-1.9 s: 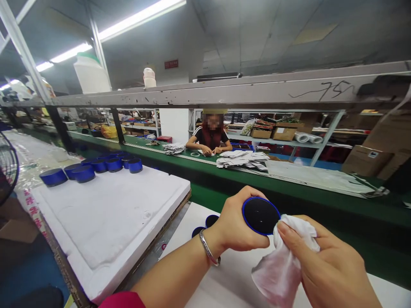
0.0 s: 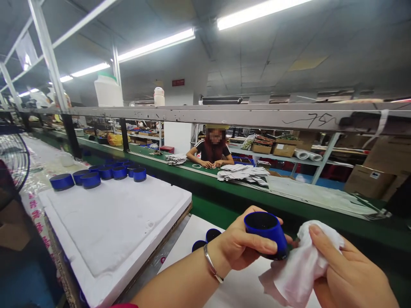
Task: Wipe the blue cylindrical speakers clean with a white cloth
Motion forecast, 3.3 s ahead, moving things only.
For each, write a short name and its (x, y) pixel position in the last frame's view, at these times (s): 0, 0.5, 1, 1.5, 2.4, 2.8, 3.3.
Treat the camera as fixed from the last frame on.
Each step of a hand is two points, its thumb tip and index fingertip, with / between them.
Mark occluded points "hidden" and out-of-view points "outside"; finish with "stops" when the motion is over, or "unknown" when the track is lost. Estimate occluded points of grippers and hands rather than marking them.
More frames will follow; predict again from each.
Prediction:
blue cylindrical speaker: (265, 234) (277, 232) (284, 242) (275, 237) (262, 232) (260, 231) (278, 242)
white cloth: (294, 267) (294, 264) (313, 286) (305, 261) (275, 264) (273, 259) (306, 265)
left hand: (281, 258)/(269, 221) (305, 267)/(275, 223) (279, 228)/(286, 225) (271, 210)/(276, 222) (278, 214)/(265, 230) (276, 214)/(265, 230) (279, 214)/(275, 232)

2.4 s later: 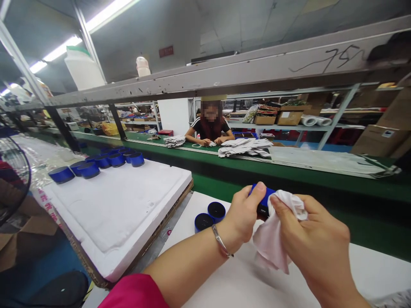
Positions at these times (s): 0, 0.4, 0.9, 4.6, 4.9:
blue cylindrical speaker: (265, 201) (262, 200) (281, 209) (258, 189) (260, 191)
white cloth: (277, 229) (275, 225) (310, 228) (246, 301) (246, 301)
left hand: (282, 181)/(267, 198) (280, 182)/(268, 199) (283, 182)/(278, 199) (263, 159)/(259, 179) (268, 165)/(259, 182)
right hand: (276, 196)/(282, 201) (277, 194)/(284, 201) (301, 186)/(312, 193) unknown

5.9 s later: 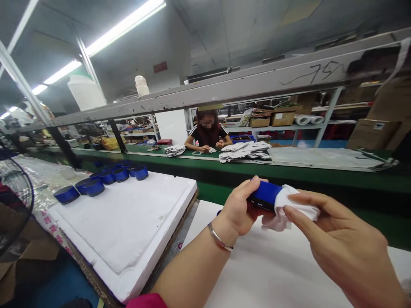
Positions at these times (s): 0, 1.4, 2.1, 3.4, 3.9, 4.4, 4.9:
blue cylindrical speaker: (266, 196) (270, 210) (271, 215) hidden hidden (263, 207) (274, 216)
white cloth: hidden (298, 217) (304, 218) hidden hidden (283, 215) (295, 218)
left hand: (265, 171)/(268, 183) (263, 190)/(265, 196) (263, 193)/(266, 199) unknown

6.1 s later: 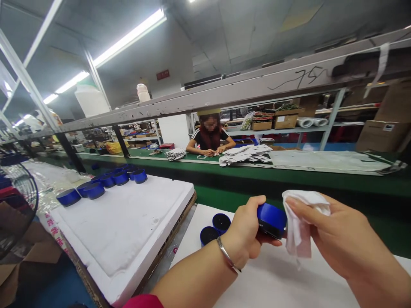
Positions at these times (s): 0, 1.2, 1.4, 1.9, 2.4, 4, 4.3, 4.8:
blue cylindrical speaker: (272, 220) (262, 219) (260, 215) (264, 218) (267, 224) (265, 221) (265, 220) (269, 225)
white cloth: (301, 219) (285, 226) (285, 224) (288, 224) (283, 221) hidden (284, 219) (283, 221)
left hand: (261, 198)/(272, 208) (258, 201)/(267, 208) (251, 197)/(262, 205) (259, 197)/(266, 205) (262, 203)/(270, 209) (262, 198)/(272, 209) (258, 198)/(268, 207) (262, 201)/(271, 207)
right hand: (278, 197)/(284, 198) (266, 205)/(265, 207) (268, 204)/(268, 206) (269, 202)/(270, 209) (267, 205)/(266, 210) unknown

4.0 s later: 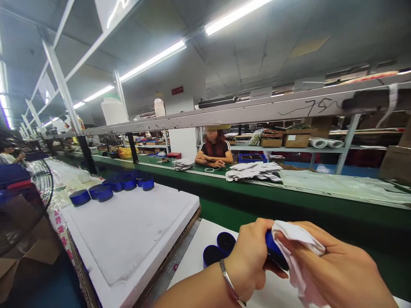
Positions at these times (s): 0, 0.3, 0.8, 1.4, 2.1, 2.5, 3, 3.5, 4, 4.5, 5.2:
blue cylindrical speaker: (275, 248) (275, 247) (279, 254) (270, 235) (270, 227) (266, 225) (271, 221) (277, 228) (267, 218) (271, 231) (270, 227)
white cloth: hidden (297, 249) (295, 251) (313, 247) (296, 252) (294, 250) (315, 240) (316, 241) (319, 243) (292, 239) (313, 245)
left hand: (272, 222)/(283, 235) (267, 222)/(278, 233) (271, 225)/(282, 234) (253, 209)/(284, 227) (253, 202)/(267, 218) (279, 204)/(267, 216) (264, 197)/(270, 209) (269, 198)/(276, 220) (242, 199)/(280, 214) (254, 208)/(274, 219) (313, 271)/(270, 195)

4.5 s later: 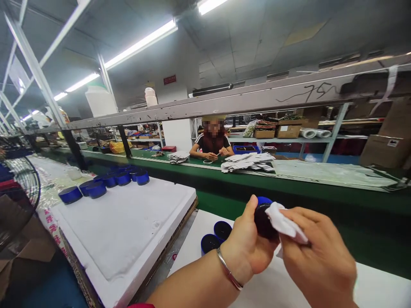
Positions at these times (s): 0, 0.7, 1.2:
white cloth: (284, 223) (304, 227) (311, 230)
left hand: (248, 196)/(268, 206) (306, 252)/(265, 183) (289, 230)/(274, 186)
right hand: (281, 221)/(271, 215) (294, 206)/(303, 205) (298, 210)/(305, 206)

